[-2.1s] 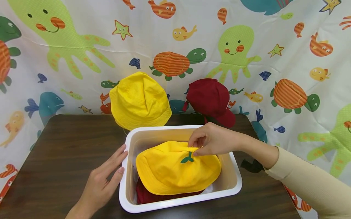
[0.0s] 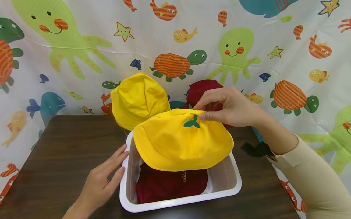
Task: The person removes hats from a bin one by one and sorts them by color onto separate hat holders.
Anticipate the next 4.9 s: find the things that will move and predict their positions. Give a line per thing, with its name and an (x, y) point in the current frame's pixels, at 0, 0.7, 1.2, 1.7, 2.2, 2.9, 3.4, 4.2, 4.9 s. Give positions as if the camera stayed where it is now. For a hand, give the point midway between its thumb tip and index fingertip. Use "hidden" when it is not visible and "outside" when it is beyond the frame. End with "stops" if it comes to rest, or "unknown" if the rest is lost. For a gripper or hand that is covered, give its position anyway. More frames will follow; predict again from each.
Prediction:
yellow bucket hat with green sprout: (183, 140) (173, 117) (168, 97) (163, 75) (149, 64) (147, 75) (143, 83) (138, 91) (138, 89)
left hand: (117, 160) (117, 160) (117, 161) (116, 161) (116, 161) (116, 161) (116, 159) (115, 153) (113, 148)
right hand: (187, 117) (180, 86) (174, 63) (167, 38) (150, 28) (142, 44) (141, 56) (135, 68) (137, 67)

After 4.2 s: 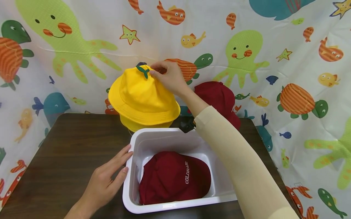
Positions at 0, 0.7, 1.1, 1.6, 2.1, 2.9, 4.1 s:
right hand: (140, 72) (142, 71) (147, 66) (151, 69) (153, 81) (148, 110) (144, 143)

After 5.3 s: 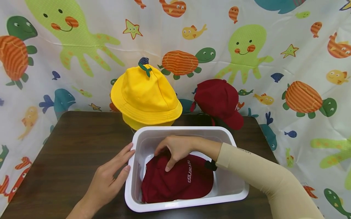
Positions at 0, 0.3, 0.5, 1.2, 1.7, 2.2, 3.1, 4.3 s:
right hand: (151, 161) (152, 163) (153, 164) (155, 164) (156, 164) (157, 162) (163, 158) (177, 141)

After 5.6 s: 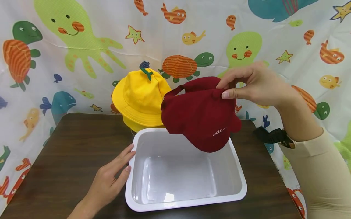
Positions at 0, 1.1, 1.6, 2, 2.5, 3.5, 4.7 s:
right hand: (209, 95) (230, 66) (225, 67) (220, 72) (217, 80) (218, 87) (231, 87)

